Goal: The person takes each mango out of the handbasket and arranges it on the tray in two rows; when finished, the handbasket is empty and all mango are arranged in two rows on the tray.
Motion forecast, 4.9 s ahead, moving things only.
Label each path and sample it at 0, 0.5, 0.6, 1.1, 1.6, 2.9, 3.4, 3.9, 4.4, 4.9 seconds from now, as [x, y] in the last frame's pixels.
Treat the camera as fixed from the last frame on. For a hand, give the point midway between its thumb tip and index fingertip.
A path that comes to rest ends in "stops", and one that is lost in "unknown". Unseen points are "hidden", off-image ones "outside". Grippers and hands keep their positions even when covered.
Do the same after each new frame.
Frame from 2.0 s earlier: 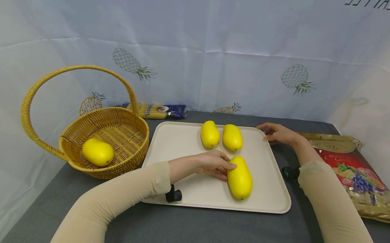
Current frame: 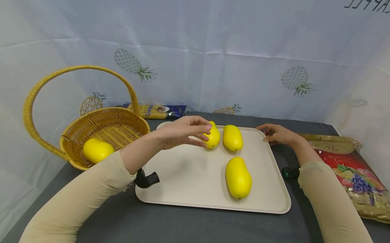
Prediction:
yellow mango: [99, 151] [99, 151] [99, 151] [99, 151] [99, 151] [99, 151] [99, 151] [99, 151] [101, 154] [110, 153]
left hand: [211, 128] [179, 108] [172, 104] [133, 96] [113, 90] [83, 103] [91, 110] [102, 120] [109, 129] [119, 137]

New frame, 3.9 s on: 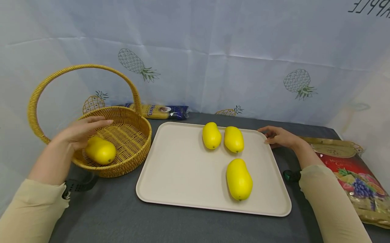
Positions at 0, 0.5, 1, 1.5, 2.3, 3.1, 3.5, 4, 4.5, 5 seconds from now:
yellow mango: [101, 151] [104, 152] [112, 152] [119, 152] [116, 152] [116, 152] [118, 152] [121, 151] [122, 149] [122, 133]
left hand: [104, 118] [111, 128] [120, 136] [122, 140] [127, 117] [125, 121] [126, 133] [124, 141] [126, 140] [125, 124]

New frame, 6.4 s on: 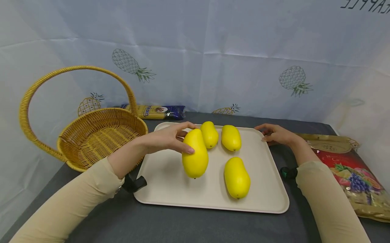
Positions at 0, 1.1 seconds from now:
yellow mango: [195, 154] [210, 176]
left hand: [197, 140] [213, 163]

